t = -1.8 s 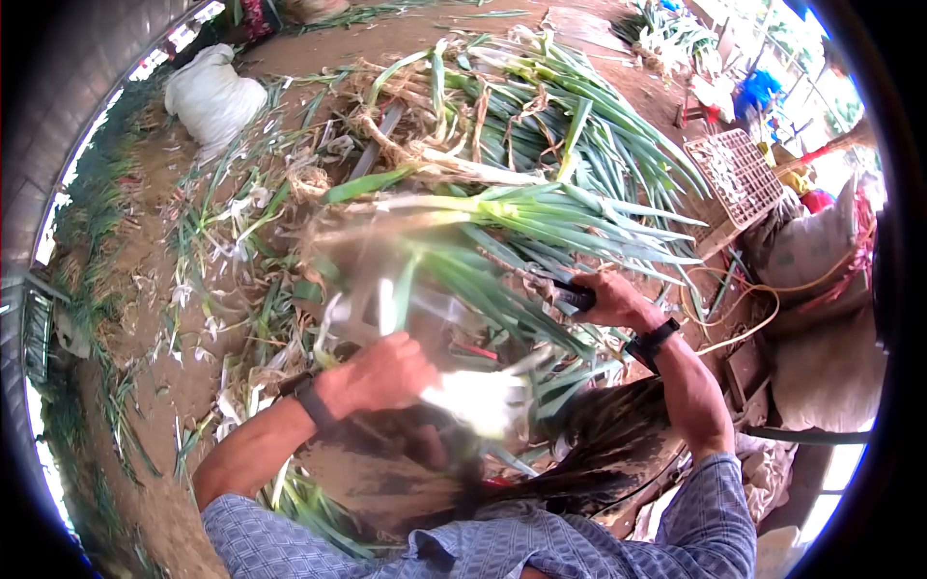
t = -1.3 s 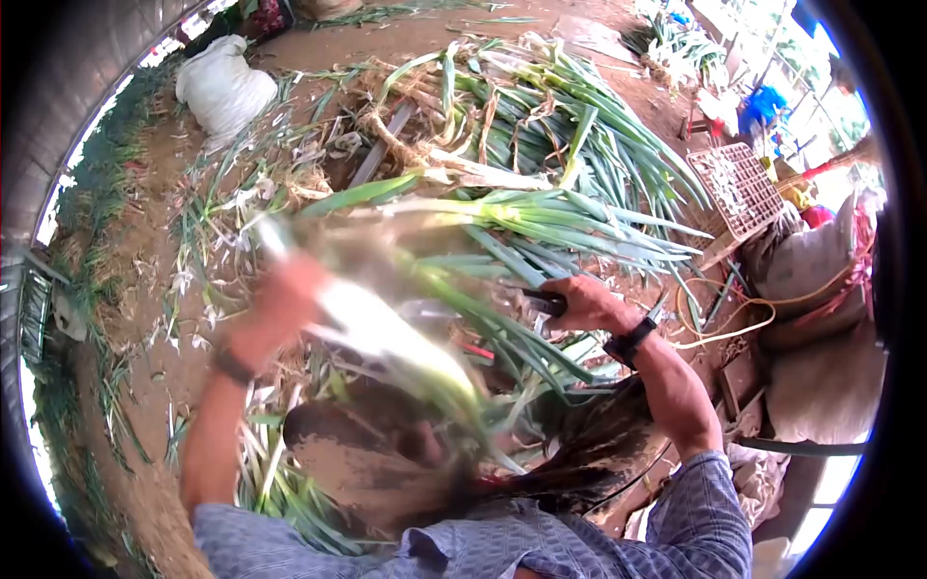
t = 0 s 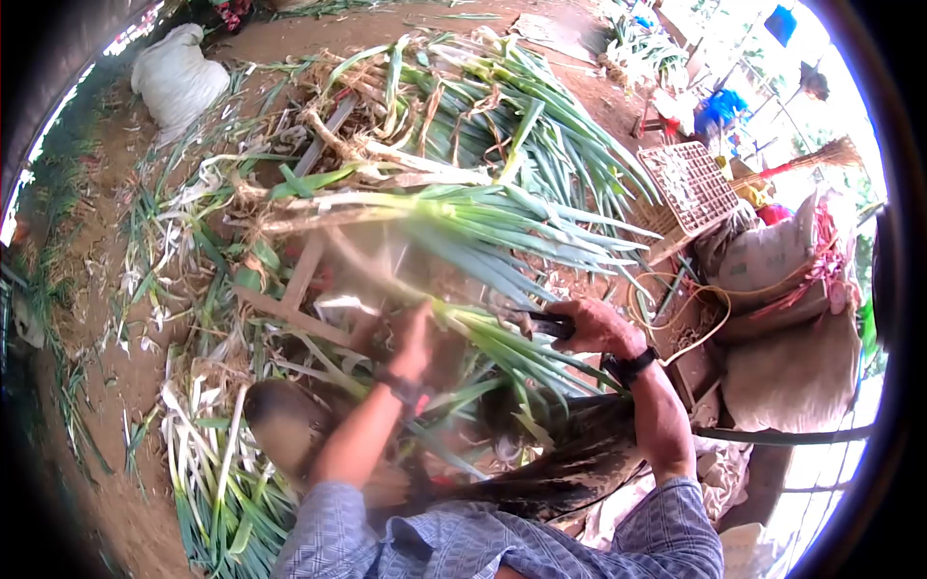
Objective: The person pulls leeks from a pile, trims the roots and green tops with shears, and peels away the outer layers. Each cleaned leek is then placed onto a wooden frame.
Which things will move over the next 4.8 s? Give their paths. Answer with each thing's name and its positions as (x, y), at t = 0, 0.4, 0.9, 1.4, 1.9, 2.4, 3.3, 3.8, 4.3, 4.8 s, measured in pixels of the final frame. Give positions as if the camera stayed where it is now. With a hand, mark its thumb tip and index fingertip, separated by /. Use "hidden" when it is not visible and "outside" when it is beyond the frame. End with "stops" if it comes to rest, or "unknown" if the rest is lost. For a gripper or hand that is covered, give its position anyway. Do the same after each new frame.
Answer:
black-handled metal trimming tool: (536, 323) (535, 341) (482, 313) (490, 316) (491, 308) (467, 302) (452, 315) (503, 321) (509, 329) (505, 328)
bunch of long rooted leeks: (446, 311) (437, 319) (418, 304) (406, 300) (407, 298) (408, 312) (396, 324) (385, 321) (381, 300) (383, 309)
left hand: (429, 300)/(430, 304) (417, 305)/(416, 302) (414, 299)/(409, 296) (364, 270)/(356, 271) (359, 249)/(355, 260) (378, 282)/(376, 284) (361, 292)/(376, 286) (301, 238)/(323, 232) (313, 241)/(320, 235) (312, 238)/(319, 233)
right hand: (558, 345)/(549, 317) (555, 363)/(549, 337) (502, 335)/(497, 311) (508, 343)/(498, 313) (505, 333)/(499, 303) (484, 321)/(476, 298) (466, 337)/(453, 302) (522, 352)/(507, 317) (532, 357)/(516, 324) (530, 355)/(517, 328)

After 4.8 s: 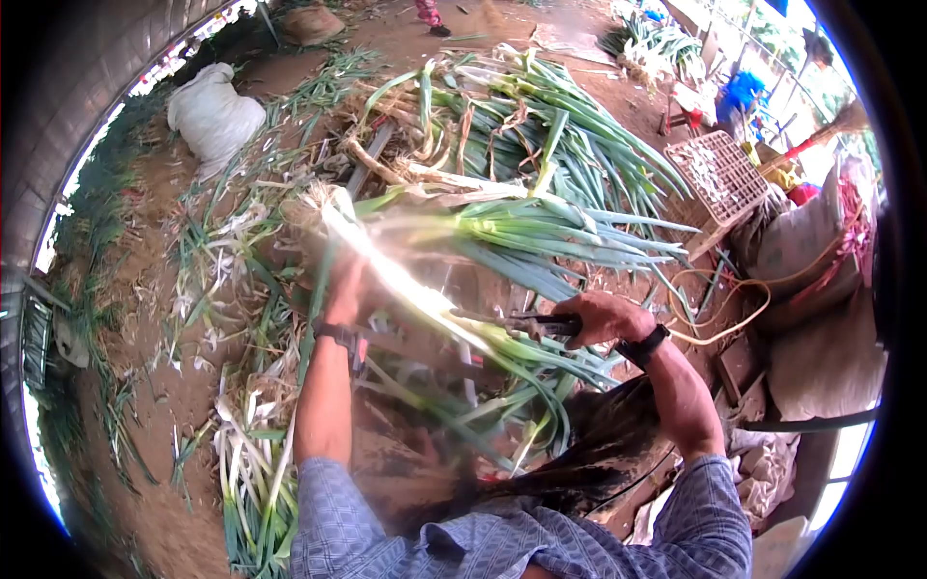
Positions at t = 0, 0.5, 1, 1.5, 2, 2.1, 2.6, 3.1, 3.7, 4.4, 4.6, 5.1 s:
black-handled metal trimming tool: (547, 324) (563, 321) (573, 333) (558, 324) (519, 306) (511, 303) (486, 285) (484, 278) (546, 310) (523, 282) (525, 292) (512, 292)
bunch of long rooted leeks: (435, 307) (446, 307) (450, 312) (446, 305) (441, 292) (438, 289) (439, 290) (448, 290) (434, 283) (451, 287) stops
left hand: (366, 253)/(372, 249) (366, 256)/(365, 254) (366, 262)/(364, 268) (374, 258)/(376, 256) (382, 252)/(385, 252) (383, 250)/(386, 251) (390, 261)/(389, 262) (414, 269)/(416, 279) (368, 256)/(366, 243) (394, 262)/(391, 247) (403, 264)/(406, 248) (390, 253)/(408, 246)
right hand: (571, 347)/(558, 323) (591, 341)/(577, 317) (601, 350)/(591, 331) (583, 341)/(572, 320) (539, 320)/(529, 297) (532, 316)/(523, 293) (492, 300)/(483, 273) (491, 295)/(483, 264) (572, 334)/(559, 308) (519, 311)/(512, 279) (536, 311)/(528, 290) (524, 310)/(519, 284)

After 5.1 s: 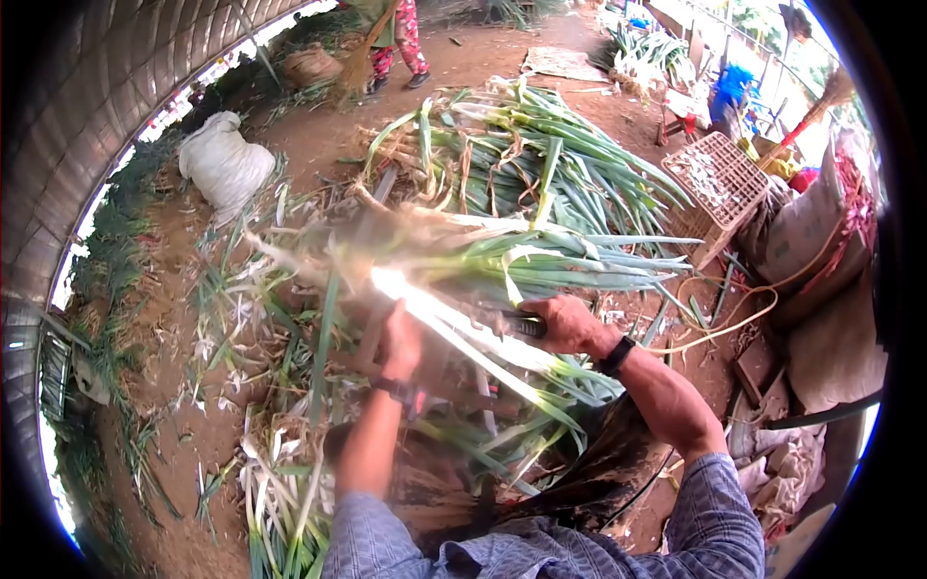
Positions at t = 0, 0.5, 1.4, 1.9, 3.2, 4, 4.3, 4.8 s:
black-handled metal trimming tool: (516, 324) (523, 337) (539, 350) (546, 354) (585, 288) (574, 315) (584, 329) (583, 345)
bunch of long rooted leeks: (463, 327) (442, 343) (350, 358) (147, 449) hidden hidden hidden hidden
bunch of thick leafy leeks: (478, 263) (478, 263) (478, 263) (478, 263) (506, 240) (445, 310) (450, 308) (465, 317)
left hand: (400, 296)/(416, 287) (340, 290)/(366, 276) (279, 291)/(277, 287) (66, 352)/(78, 372) (490, 239)/(490, 229) (405, 342)/(406, 327) (426, 343)/(423, 330) (445, 343)/(453, 331)
right hand: (528, 340)/(522, 317) (537, 363)/(522, 334) (556, 374)/(540, 347) (559, 374)/(554, 353) (597, 316)/(597, 291) (583, 343)/(580, 314) (596, 356)/(590, 326) (602, 371)/(593, 345)

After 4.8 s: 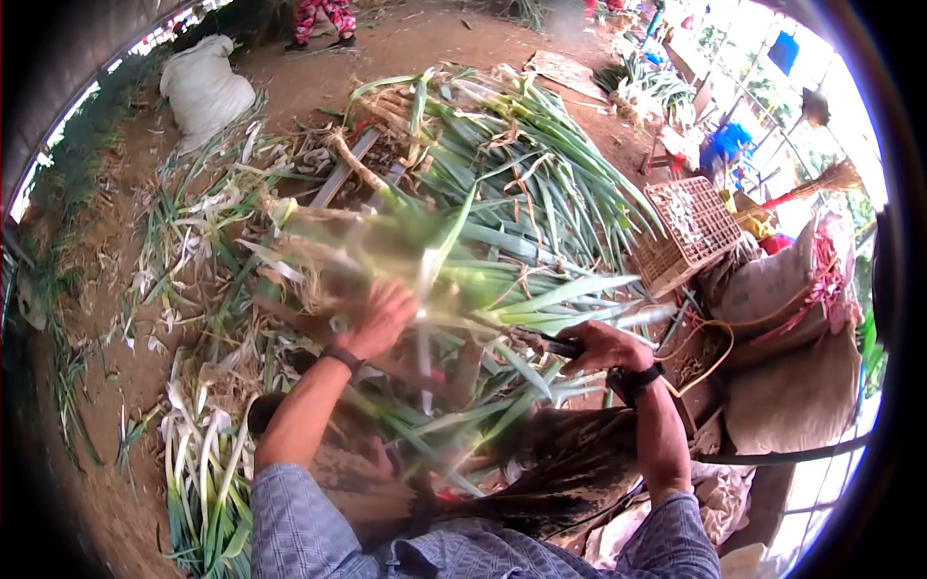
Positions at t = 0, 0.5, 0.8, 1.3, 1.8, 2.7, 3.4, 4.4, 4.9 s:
black-handled metal trimming tool: (550, 343) (520, 347) (515, 336) (497, 326) (470, 322) (496, 337) (510, 353) (466, 317) (476, 333)
bunch of thick leafy leeks: (427, 292) (417, 294) (412, 293) (443, 331) (444, 341) (410, 337) (405, 330) (422, 330) (427, 345)
left hand: (404, 316)/(416, 304) (419, 327)/(423, 327) (416, 309)/(425, 313) (431, 326)/(429, 317) (436, 331)/(435, 329) (347, 279)/(354, 280) (332, 282)/(350, 278) (415, 323)/(417, 318) (368, 299)/(400, 298)
right hand: (567, 373)/(560, 346) (538, 370)/(531, 340) (534, 365)/(526, 333) (510, 341)/(503, 315) (478, 332)/(473, 313) (517, 358)/(507, 327) (538, 378)/(525, 349) (471, 328)/(470, 304) (484, 345)/(475, 315)

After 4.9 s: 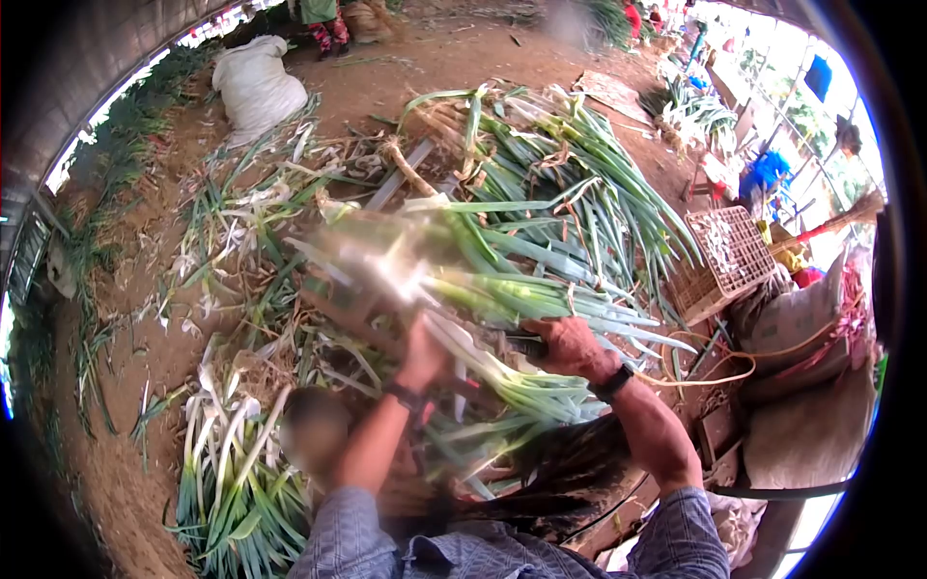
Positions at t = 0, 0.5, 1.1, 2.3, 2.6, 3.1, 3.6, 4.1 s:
black-handled metal trimming tool: (521, 343) (493, 331) (520, 337) (502, 338) (489, 320) (491, 322) (489, 322) (546, 351)
bunch of thick leafy leeks: (471, 352) (467, 351) (431, 340) (412, 309) (414, 302) (425, 313) (429, 312) (358, 324)
left hand: (420, 303)/(450, 305) (413, 299)/(448, 296) (348, 270)/(381, 271) (329, 232)/(375, 237) (323, 232)/(381, 225) (338, 230)/(398, 231) (353, 234)/(407, 230) (265, 240)/(279, 247)
right hand: (527, 355)/(522, 326) (494, 339)/(500, 313) (523, 362)/(518, 325) (514, 351)/(507, 318) (496, 332)/(500, 300) (499, 341)/(503, 307) (490, 336)/(493, 303) (560, 376)/(551, 349)

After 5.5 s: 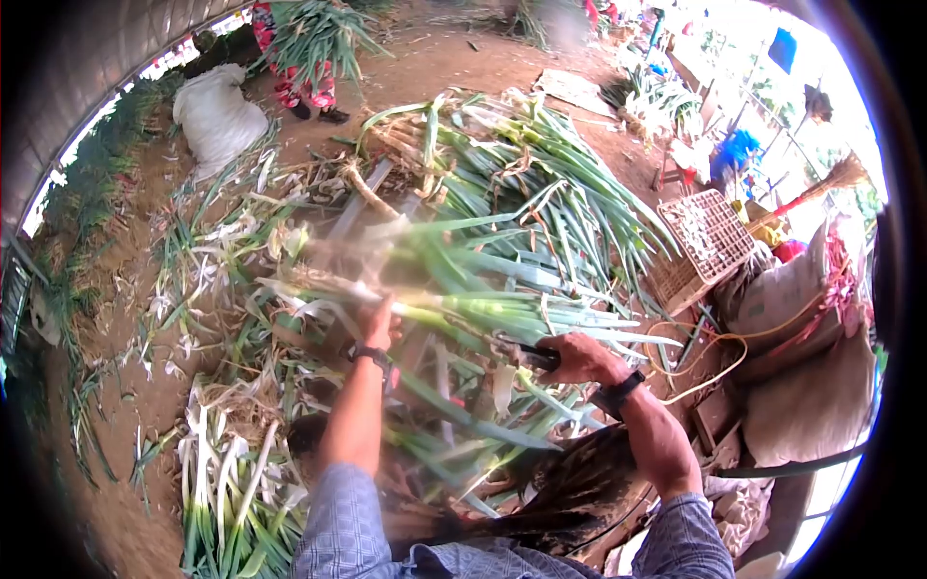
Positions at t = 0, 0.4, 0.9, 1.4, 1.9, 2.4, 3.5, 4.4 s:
black-handled metal trimming tool: (529, 355) (515, 361) (484, 363) (451, 363) (465, 377) (492, 377) (468, 362) (473, 357)
bunch of slender leeks: (420, 313) (444, 353) (470, 382) (475, 386) (465, 384) (451, 381) (364, 336) (428, 367)
left hand: (393, 294)/(390, 301) (435, 343)/(438, 339) (454, 361)/(456, 362) (451, 362)/(458, 362) (453, 371)/(456, 373) (431, 350)/(424, 348) (286, 306)/(330, 277) (409, 344)/(414, 338)
right hand: (543, 380)/(539, 353) (532, 384)/(525, 356) (501, 377)/(496, 356) (462, 376)/(460, 357) (488, 392)/(479, 372) (504, 402)/(496, 366) (482, 379)/(471, 347) (483, 373)/(480, 339)

